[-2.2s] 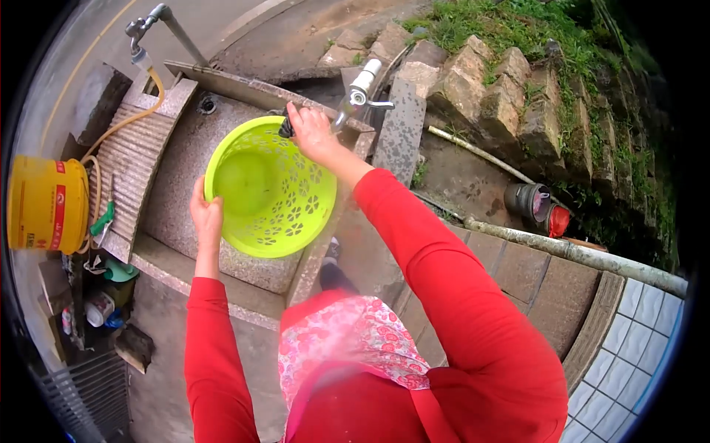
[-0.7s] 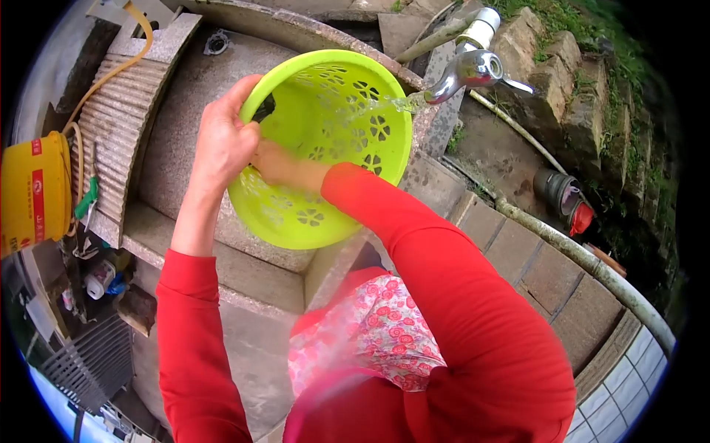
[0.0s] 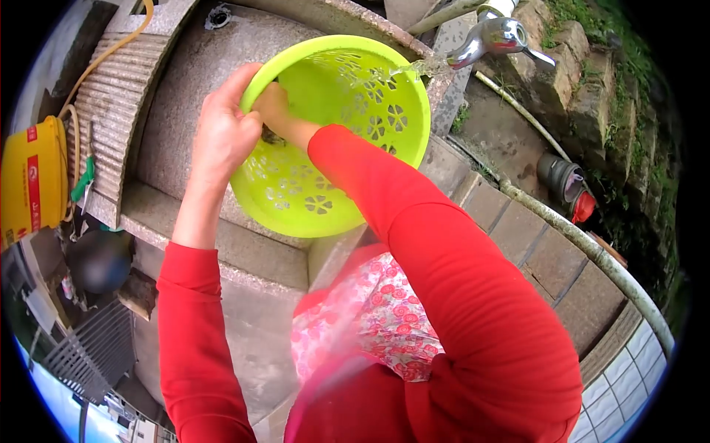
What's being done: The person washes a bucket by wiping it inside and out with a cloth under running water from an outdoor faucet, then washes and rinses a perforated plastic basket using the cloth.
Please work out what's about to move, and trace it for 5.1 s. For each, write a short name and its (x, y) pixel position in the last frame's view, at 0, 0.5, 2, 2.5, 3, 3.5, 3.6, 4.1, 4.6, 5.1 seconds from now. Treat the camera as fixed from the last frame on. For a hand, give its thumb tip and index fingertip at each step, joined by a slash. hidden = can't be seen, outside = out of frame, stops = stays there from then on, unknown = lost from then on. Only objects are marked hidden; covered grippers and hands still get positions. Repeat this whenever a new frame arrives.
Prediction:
lime green perforated plastic basket: (330, 135) (336, 142) (337, 140) (328, 144) (318, 144) (314, 162) (323, 148) (274, 156) (307, 106) (305, 110)
dark gray cloth: (270, 134) (280, 130) (273, 98) (272, 119) (272, 137) (333, 166) (336, 188) (436, 190) (438, 93) (364, 69)
left hand: (248, 114)/(265, 70) (253, 112)/(272, 70) (243, 134)/(251, 93) (237, 144)/(238, 106) (239, 168)/(225, 140) (317, 262)/(292, 213) (325, 257)/(314, 231) (279, 183)/(270, 171) (345, 137)/(327, 128) (338, 163)/(332, 138)
right hand: (252, 99)/(254, 99) (292, 144)/(294, 140) (272, 120)/(272, 113) (275, 148)/(272, 141) (276, 150)/(279, 146) (335, 158)/(335, 144) (348, 170)/(345, 169) (504, 165)/(474, 152) (447, 105)/(439, 88) (363, 60)/(366, 52)

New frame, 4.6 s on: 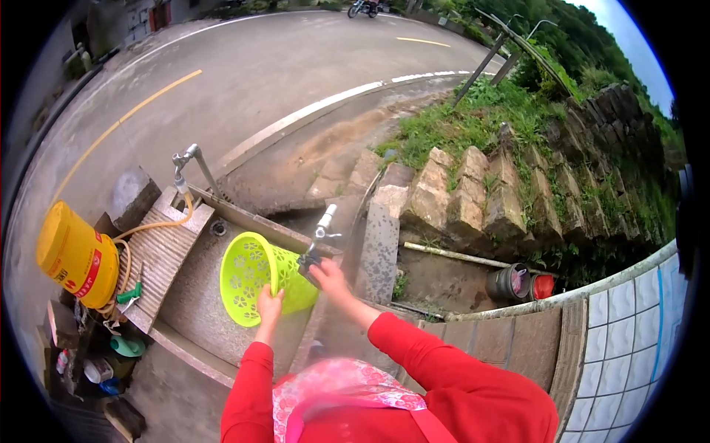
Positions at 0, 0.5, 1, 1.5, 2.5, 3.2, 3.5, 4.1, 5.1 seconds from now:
lime green perforated plastic basket: (266, 279) (266, 282) (265, 278) (266, 276) (276, 283) (275, 290) (269, 282) (277, 286) (284, 280)
dark gray cloth: (309, 265) (294, 263) (297, 257) (286, 240) (289, 266) (286, 268) (283, 264) (265, 265) (270, 287)
left hand: (282, 291)/(275, 289) (282, 305)/(279, 294) (285, 305)/(286, 288) (306, 295)/(302, 282) (298, 284)/(294, 277) (296, 322)/(290, 306) (303, 302)/(299, 289) (311, 315)/(305, 303) (272, 294)/(259, 287)
right hand: (312, 268)/(312, 263) (292, 259)/(295, 254) (294, 253)/(292, 253) (286, 257)/(285, 244) (292, 279)/(291, 274) (291, 279)/(285, 274) (287, 273)/(284, 268) (271, 272)/(267, 264) (268, 295)/(265, 292)

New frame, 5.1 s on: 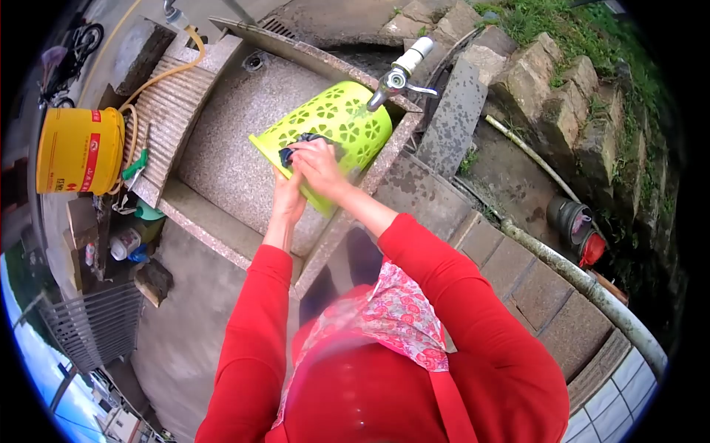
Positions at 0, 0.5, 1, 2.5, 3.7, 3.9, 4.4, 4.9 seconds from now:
lime green perforated plastic basket: (325, 140) (328, 141) (327, 136) (318, 147) (322, 146) (310, 152) stops
dark gray cloth: (302, 150) (305, 146) (288, 142) (322, 96) (330, 97) (315, 117) (344, 142) (308, 154)
left hand: (301, 162)/(285, 147) (315, 181)/(294, 165) (332, 190)/(318, 174) (257, 150)/(271, 142) (344, 215)/(335, 195) (276, 165)/(268, 148) (318, 201)/(298, 188) (300, 200)/(291, 190)
right hand: (296, 161)/(294, 156) (289, 178)/(284, 172) (283, 165)/(283, 157) (331, 107)/(328, 100) (340, 113)/(337, 100) (330, 131)/(321, 120) (338, 108)/(324, 99) (283, 172)/(272, 160)

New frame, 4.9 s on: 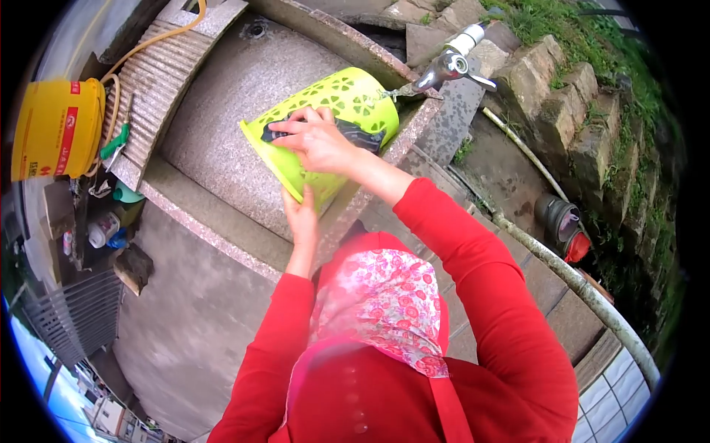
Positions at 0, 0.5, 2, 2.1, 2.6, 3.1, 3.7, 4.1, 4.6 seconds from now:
lime green perforated plastic basket: (322, 133) (319, 133) (290, 119) (260, 121) (242, 117) (352, 108) stops
dark gray cloth: (327, 133) (428, 120) (377, 109) (378, 117) (289, 198) stops
left hand: (309, 185)/(297, 173) (251, 178)/(254, 167) (220, 170)/(217, 159) (185, 175)/(182, 162) (210, 179)/(210, 162) (394, 157)/(393, 136) (373, 83)/(396, 79) (375, 64)/(375, 60) (289, 118)/(286, 108)
right hand: (294, 152)/(281, 138) (435, 106)/(436, 94) (397, 123)/(389, 98) (393, 128)/(389, 103) (320, 163)/(324, 149) (429, 137)/(441, 123) (380, 67)/(373, 85) (369, 57)/(365, 64) (408, 100)/(398, 93)

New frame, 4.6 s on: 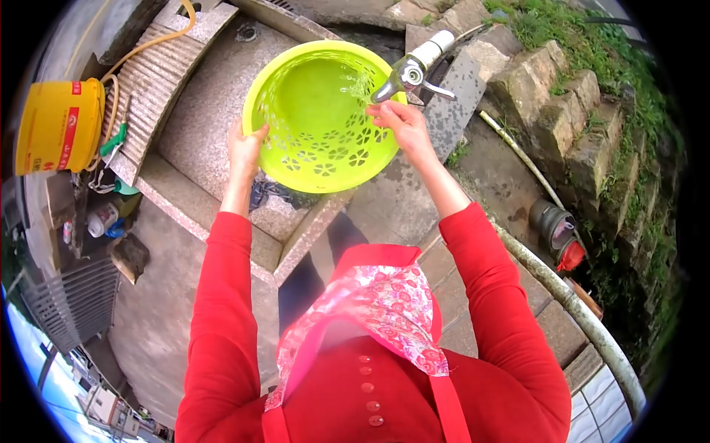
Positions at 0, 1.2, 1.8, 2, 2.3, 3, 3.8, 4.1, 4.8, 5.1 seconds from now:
lime green perforated plastic basket: (324, 115) (322, 124) (320, 124) (315, 127) (315, 127) (307, 120) (226, 146) (229, 131) (165, 184) (66, 180)
chrome faucet lever handle: (439, 90) (439, 90) (439, 86) (437, 90) (412, 80) (394, 114) (392, 107) stops
left hand: (268, 125)/(266, 115) (271, 141)/(269, 124) (262, 125)/(262, 116) (270, 174)/(272, 168) (300, 200)/(298, 191) (303, 177)/(305, 171) (195, 202)/(199, 189) (193, 203)/(203, 186) (162, 224)/(172, 197) (123, 221)/(131, 188)
right hand: (380, 108)/(371, 101) (407, 155)/(405, 142) (456, 123)/(443, 99) (462, 109)/(425, 87) (448, 93)/(409, 88) (407, 107)/(388, 72) (402, 228)/(402, 216) (385, 220)/(385, 206) (284, 87)/(324, 22) unknown

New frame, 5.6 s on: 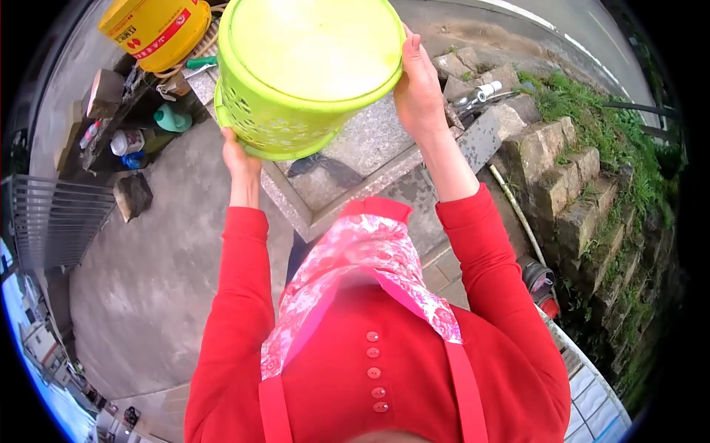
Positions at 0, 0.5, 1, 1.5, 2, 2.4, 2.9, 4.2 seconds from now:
lime green perforated plastic basket: (306, 69) (220, 95) (194, 125) (216, 113) (227, 108) (232, 107) (228, 113) (212, 91)
dark gray cloth: (319, 168) (316, 160) (293, 158) (292, 170) (291, 182) (290, 193) hidden (325, 193)
left hand: (224, 128)/(238, 117) (196, 161)/(208, 153) (183, 171)/(192, 163) (204, 162)/(215, 154) (212, 161)/(223, 152) (219, 159)/(227, 149) (214, 155)/(225, 147) (150, 129)/(160, 117)
right hand: (405, 36)/(389, 26) (333, 162)/(341, 159) (286, 174)/(287, 168) (288, 185)/(301, 189) (284, 188)/(293, 189) (289, 193)/(290, 193) (292, 196)/(294, 196) (352, 170)/(357, 162)

